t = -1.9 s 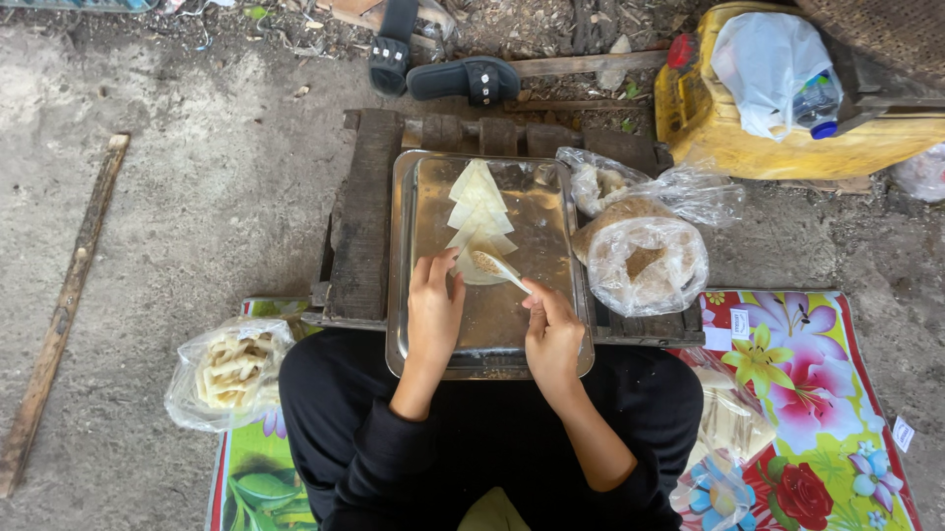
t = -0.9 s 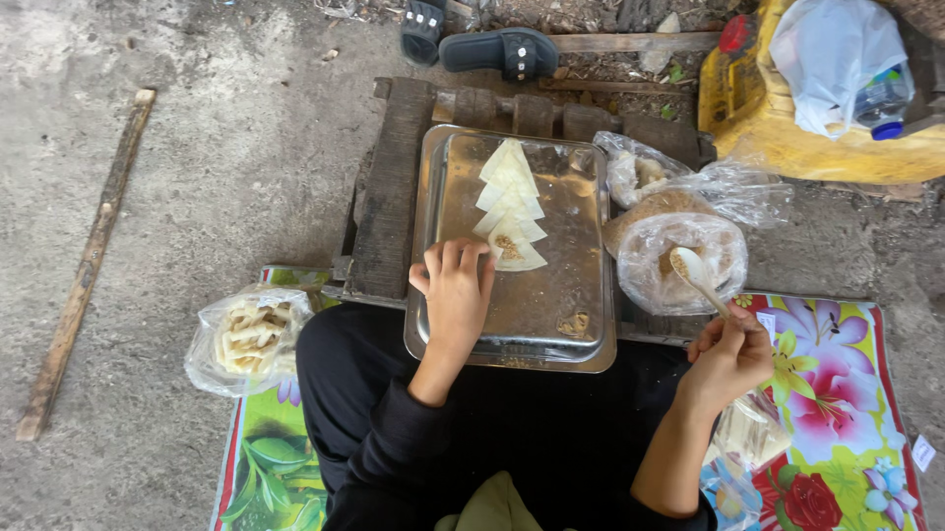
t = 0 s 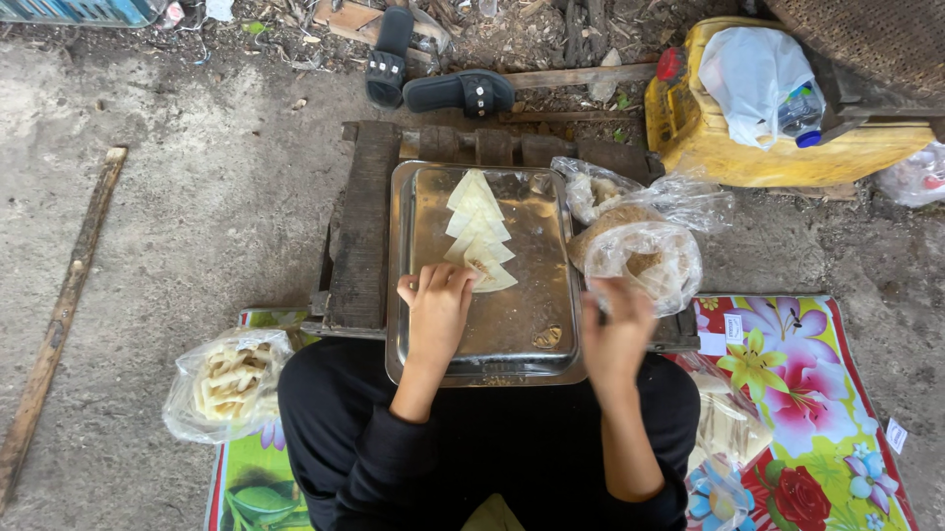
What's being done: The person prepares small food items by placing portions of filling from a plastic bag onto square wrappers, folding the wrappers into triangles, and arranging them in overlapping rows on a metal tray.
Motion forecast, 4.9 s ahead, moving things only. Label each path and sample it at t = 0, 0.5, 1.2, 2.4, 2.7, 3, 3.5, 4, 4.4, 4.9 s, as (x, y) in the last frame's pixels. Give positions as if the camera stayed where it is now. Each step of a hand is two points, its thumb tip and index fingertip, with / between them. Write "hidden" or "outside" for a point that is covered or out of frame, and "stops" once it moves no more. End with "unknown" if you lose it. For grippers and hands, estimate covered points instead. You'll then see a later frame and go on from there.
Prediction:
pale triangular pastry wrapper: (486, 273) (485, 270) (484, 267) (482, 257) (483, 259) (486, 257) (486, 257) (483, 254) (486, 254) (494, 248)
left hand: (473, 281)/(472, 278) (468, 290)/(478, 275) (478, 282)/(476, 277) (473, 256)/(472, 252) (474, 258)/(478, 258) (480, 263)/(480, 264) (480, 268)/(473, 257) (479, 263)/(476, 255) (478, 259)/(476, 251) (480, 264)/(483, 244)
right hand: (585, 296)/(598, 276) (515, 282)/(519, 277) (495, 287)/(500, 284) (485, 259)/(483, 252) (484, 273)/(486, 266) (490, 259)/(491, 255) (490, 259)/(488, 252) (488, 265)/(493, 251) (493, 258)/(491, 250) (513, 225)/(516, 210)

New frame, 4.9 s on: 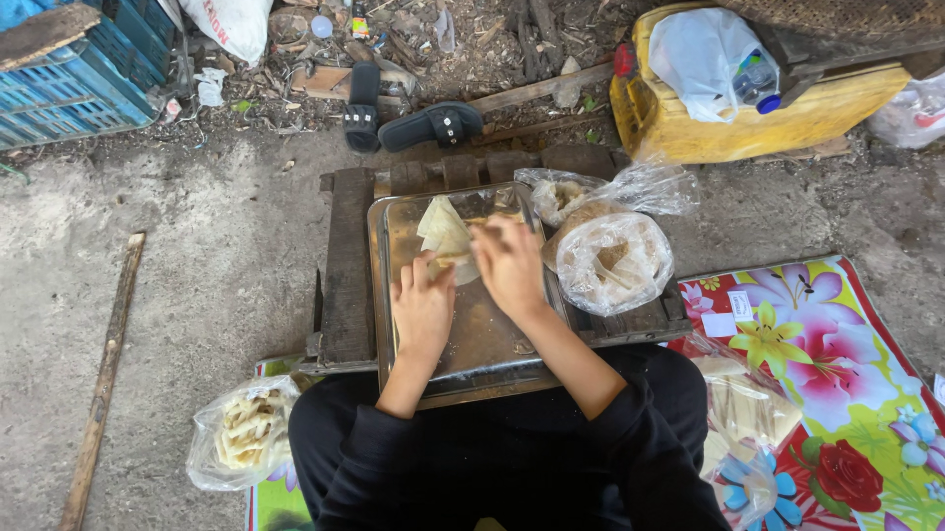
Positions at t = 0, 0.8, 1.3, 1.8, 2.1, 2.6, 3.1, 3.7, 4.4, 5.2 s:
pale triangular pastry wrapper: (459, 267) (455, 274) (452, 284) (451, 292) (449, 292) (454, 291) (453, 297) stops
left hand: (449, 284)/(449, 266) (448, 281)/(448, 271) (449, 296)/(444, 282) (442, 286)/(438, 284) (435, 279)/(428, 270) (448, 294)/(443, 292) (443, 283)/(439, 282) (441, 280)/(439, 280) (450, 314)/(445, 309) (446, 319)/(448, 308)
right hand: (473, 243)/(473, 229) (459, 283)/(462, 269) (460, 290)/(463, 279) (459, 298)/(461, 288) (459, 298)/(460, 287) (457, 298)/(459, 288) (459, 311)/(455, 298) (456, 319)/(456, 311) (458, 314)/(458, 309) (459, 306)/(460, 300)

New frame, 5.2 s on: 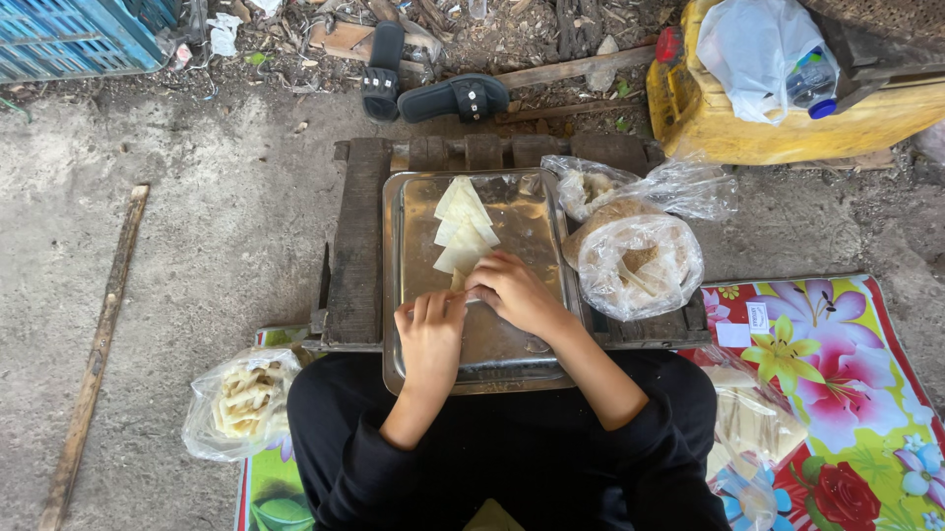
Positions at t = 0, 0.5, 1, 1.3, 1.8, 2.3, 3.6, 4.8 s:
pale triangular pastry wrapper: (464, 289) (466, 290) (466, 285) (463, 285) (461, 284) (461, 281) (228, 390) hidden
left hand: (456, 311)/(459, 300) (464, 308)/(459, 292) (462, 300)/(456, 288) (454, 294)/(456, 284) (459, 290)/(459, 276) (456, 287)/(453, 276) (244, 387)/(209, 386) (470, 273)/(467, 262)
right hand: (471, 297)/(472, 292) (472, 295)/(469, 289) (470, 293)/(467, 287) (469, 297)/(470, 286) (468, 297)/(469, 285) (472, 289)/(469, 278) (646, 295)/(676, 280) (676, 292)/(680, 287)

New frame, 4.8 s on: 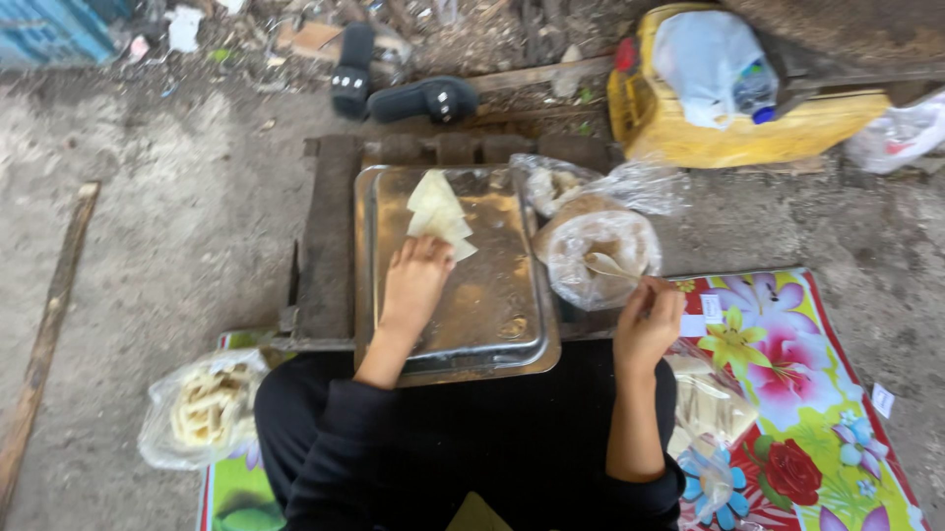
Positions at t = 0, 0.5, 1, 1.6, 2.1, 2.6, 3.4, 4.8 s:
white plastic spoon: (614, 268) (602, 269) (623, 273) (487, 315) (446, 331) (609, 279) stops
pale triangular pastry wrapper: (447, 245) (451, 251) (453, 251) (431, 311) (431, 317) (432, 320) (435, 316) (425, 312)
left hand: (448, 266)/(445, 255) (426, 265)/(418, 254) (434, 254)/(430, 233) (413, 332)/(411, 319) (412, 338)/(404, 333) (420, 335)/(399, 335) (429, 333)/(427, 324) (428, 345)/(424, 319)
right hand: (643, 282)/(647, 277) (620, 279)/(618, 266) (659, 300)/(649, 292) (530, 328)/(517, 320) (487, 356)/(471, 346) (637, 313)/(634, 305) (599, 295)/(620, 267) (443, 337)/(439, 320)

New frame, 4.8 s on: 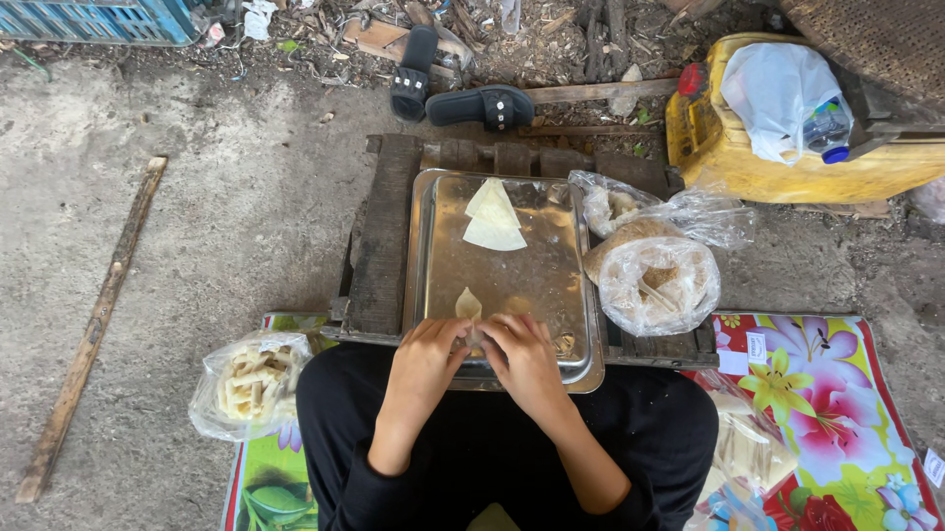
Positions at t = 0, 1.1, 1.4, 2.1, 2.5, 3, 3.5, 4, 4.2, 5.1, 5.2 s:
pale triangular pastry wrapper: (470, 317) (469, 320) (468, 317) (462, 306) (462, 306) (463, 306) (463, 302) (460, 295) (459, 296) (473, 286) (471, 282)
left hand: (467, 350)/(467, 324) (462, 351)/(466, 325) (468, 350)/(464, 323) (458, 314)/(454, 314) (461, 317)/(453, 318) (461, 310)/(453, 310) (459, 314)/(453, 308) (456, 309)/(453, 296) (454, 310)/(453, 302) (471, 302)/(460, 266) (468, 293)/(459, 258)
right hand: (484, 344)/(481, 326) (483, 347)/(483, 331) (479, 318)/(486, 321) (471, 310)/(477, 310) (465, 325)/(472, 314) (464, 307)/(467, 305) (468, 315)/(471, 313) (466, 312)/(471, 306) (463, 323)/(465, 300) (521, 276)/(518, 252) (521, 277)/(521, 253)

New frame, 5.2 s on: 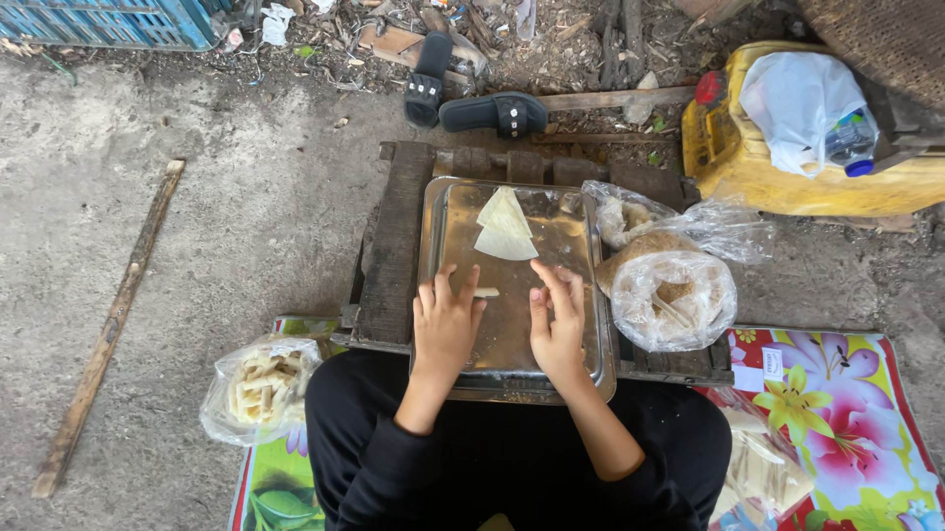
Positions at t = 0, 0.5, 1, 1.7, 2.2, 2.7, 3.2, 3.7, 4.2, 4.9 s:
white plastic spoon: (672, 311) (672, 311) (672, 311) (680, 291) (711, 284) (697, 291) (721, 315) (595, 340) (528, 311) (659, 303)
pale triangular pastry wrapper: (483, 292) (377, 324) hidden hidden hidden hidden hidden hidden hidden hidden
pale triangular pastry wrapper: (505, 242) (505, 242) (505, 242) (505, 242) (505, 242) (523, 230) (526, 279) (505, 295) stops
left hand: (480, 302)/(471, 268) (366, 335)/(363, 329) (308, 364)/(294, 348) (518, 300)/(509, 288) (518, 246)/(496, 227) (530, 228)/(514, 205) (531, 282)/(525, 278) (491, 306)/(488, 280) (489, 314)/(482, 291) (496, 309)/(499, 296)
right hand: (534, 289)/(535, 264) (601, 319)/(594, 304) (699, 382)/(706, 375) (689, 296)/(696, 293) (721, 291)/(720, 279) (725, 300)/(716, 291) (760, 342)/(749, 333) (644, 354)/(633, 345) (562, 332)/(557, 317) (690, 335)/(687, 327)

